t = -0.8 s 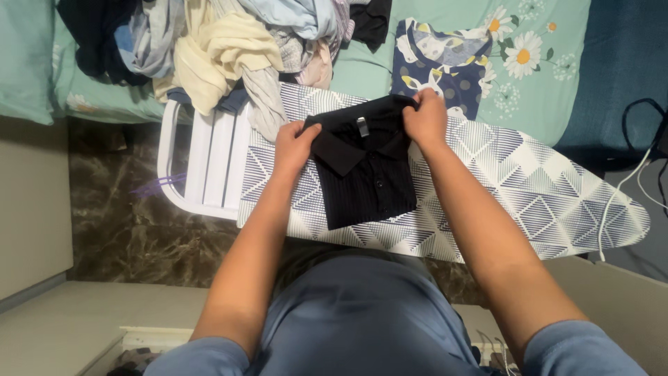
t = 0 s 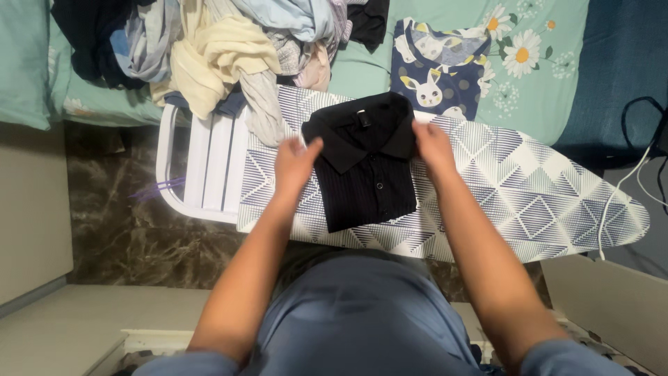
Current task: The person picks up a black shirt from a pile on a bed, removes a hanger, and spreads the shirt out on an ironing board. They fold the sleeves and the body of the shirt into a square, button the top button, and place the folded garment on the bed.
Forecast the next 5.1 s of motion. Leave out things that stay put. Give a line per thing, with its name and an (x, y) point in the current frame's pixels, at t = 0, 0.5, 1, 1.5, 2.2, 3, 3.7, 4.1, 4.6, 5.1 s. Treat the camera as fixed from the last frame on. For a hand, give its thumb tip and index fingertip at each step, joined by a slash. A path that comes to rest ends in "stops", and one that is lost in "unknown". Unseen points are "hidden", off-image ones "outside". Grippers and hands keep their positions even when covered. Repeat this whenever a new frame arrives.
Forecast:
folded black collared shirt: (363, 162) (360, 157) (357, 157) (356, 156) (368, 156) (367, 141) (363, 141) (362, 142) (418, 92) (434, 53)
left hand: (318, 139)/(296, 134) (323, 160)/(310, 167) (318, 139)/(298, 138) (306, 123)/(308, 136) (364, 113)/(355, 80) (387, 74)/(400, 73) (336, 175)/(315, 165) (348, 172)/(336, 164) (400, 91)/(392, 64) (412, 64)/(409, 53)
right hand: (415, 122)/(412, 132) (404, 164)/(409, 170) (416, 142)/(411, 146) (387, 116)/(400, 118) (403, 127)/(411, 128) (381, 133)/(383, 131) (394, 167)/(407, 169) (399, 157)/(395, 166) (470, 94)/(454, 92) (465, 73)/(462, 77)

